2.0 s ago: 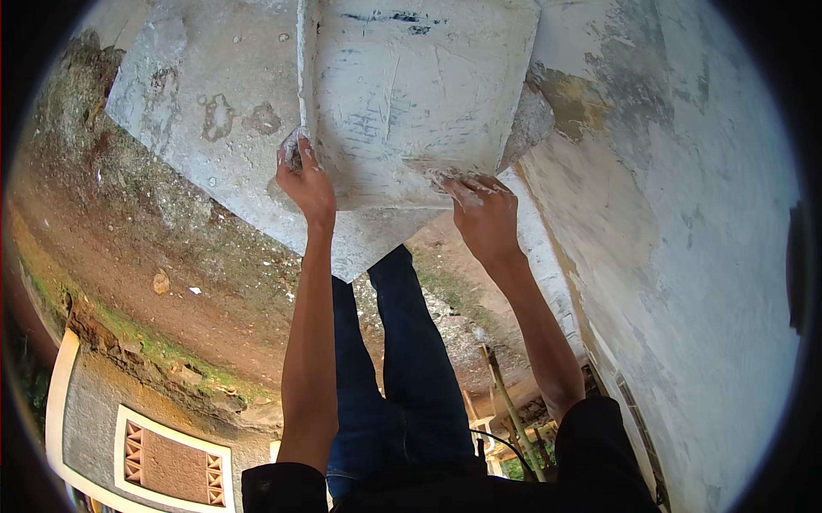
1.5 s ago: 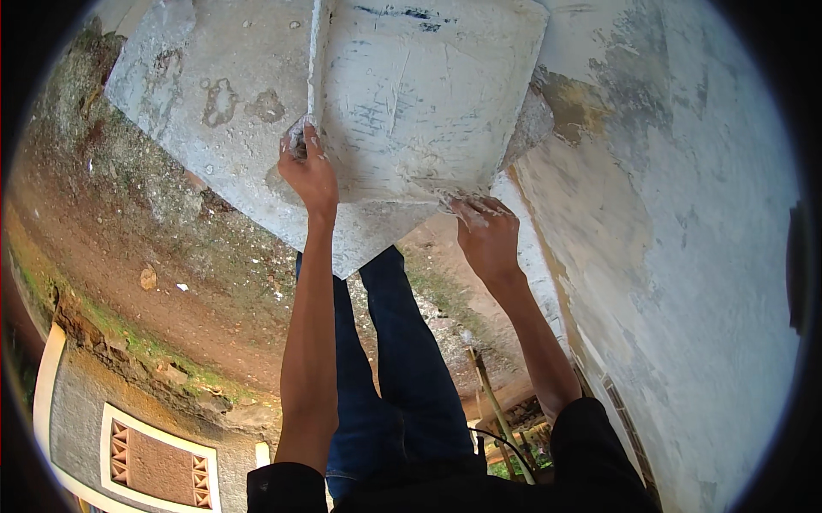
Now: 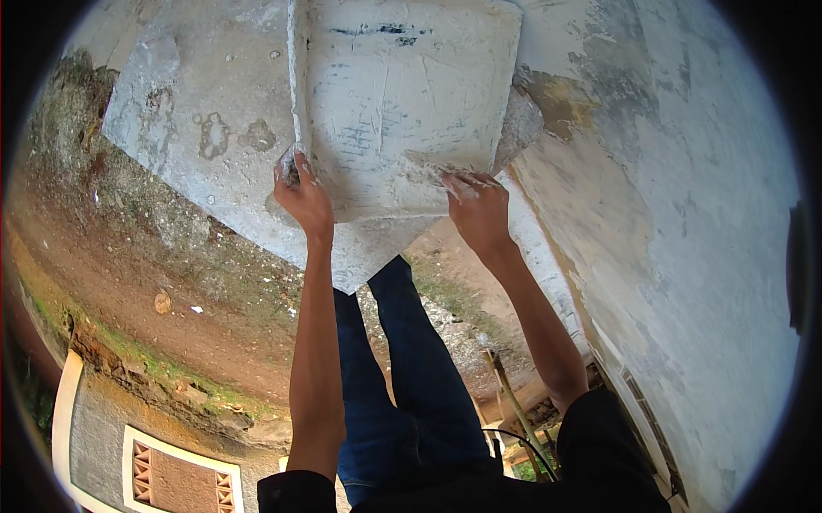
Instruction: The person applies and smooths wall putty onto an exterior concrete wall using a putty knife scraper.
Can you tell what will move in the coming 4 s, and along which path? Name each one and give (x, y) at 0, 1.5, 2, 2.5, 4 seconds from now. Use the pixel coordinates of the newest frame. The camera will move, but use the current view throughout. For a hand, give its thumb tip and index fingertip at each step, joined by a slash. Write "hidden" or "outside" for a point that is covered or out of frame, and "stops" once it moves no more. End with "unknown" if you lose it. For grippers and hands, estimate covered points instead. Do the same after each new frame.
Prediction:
red putty-covered scraper: (434, 168) (423, 108) (446, 47) (420, 165) (436, 64)
right hand: (457, 199)/(442, 181) (443, 137)/(432, 119) (460, 61)/(453, 43) (447, 162)/(423, 148) (428, 86)/(425, 69)

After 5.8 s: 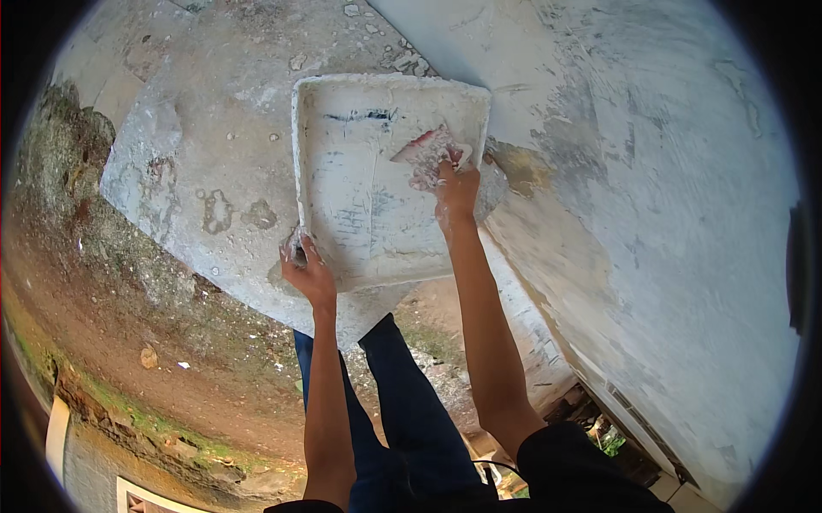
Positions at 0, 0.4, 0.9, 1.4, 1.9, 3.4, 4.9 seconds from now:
red putty-covered scraper: (430, 153) (425, 142) (413, 126) (421, 141) (434, 138) (414, 232) (410, 241)
right hand: (451, 155)/(453, 144) (430, 153)/(433, 141) (421, 139)/(429, 129) (432, 142)/(440, 133) (446, 149)/(450, 138) (411, 270)/(407, 254) (431, 267)/(425, 245)

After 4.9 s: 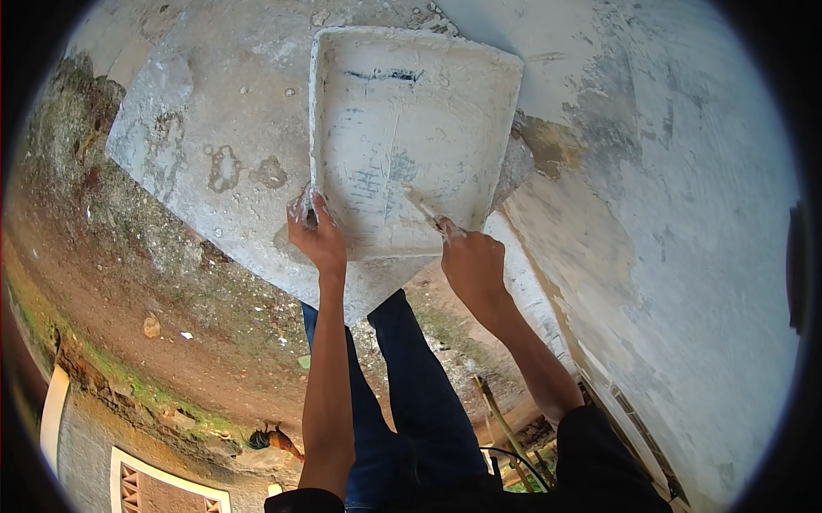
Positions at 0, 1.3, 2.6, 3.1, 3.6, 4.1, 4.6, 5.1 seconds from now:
red putty-covered scraper: (426, 210) (448, 248) (439, 239) (450, 131) (454, 128) (448, 192) (419, 77) (380, 79)
right hand: (448, 239)/(443, 216) (458, 269)/(447, 247) (463, 247)/(452, 230) (480, 160)/(471, 139) (486, 153)/(477, 133) (471, 193)/(455, 178) (434, 90)/(424, 75) (399, 91)/(399, 94)

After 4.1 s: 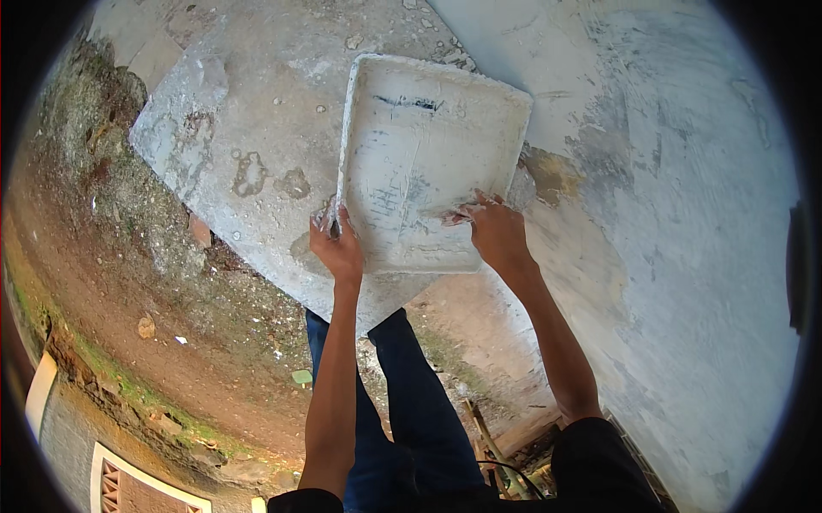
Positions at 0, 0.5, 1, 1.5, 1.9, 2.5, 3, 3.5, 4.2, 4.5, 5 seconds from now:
red putty-covered scraper: (460, 213) (441, 106) (407, 105) (404, 99) (396, 128) (404, 168) (408, 174) (388, 208) (384, 222) (386, 210) (392, 208)
right hand: (481, 215)/(467, 201) (454, 119)/(445, 104) (423, 118)/(422, 120) (435, 114)/(429, 108) (430, 132)/(425, 122) (435, 169)/(420, 163) (432, 199)/(417, 182) (407, 212)/(405, 212) (389, 247)/(382, 224) (397, 240)/(388, 215) (396, 236)/(388, 213)

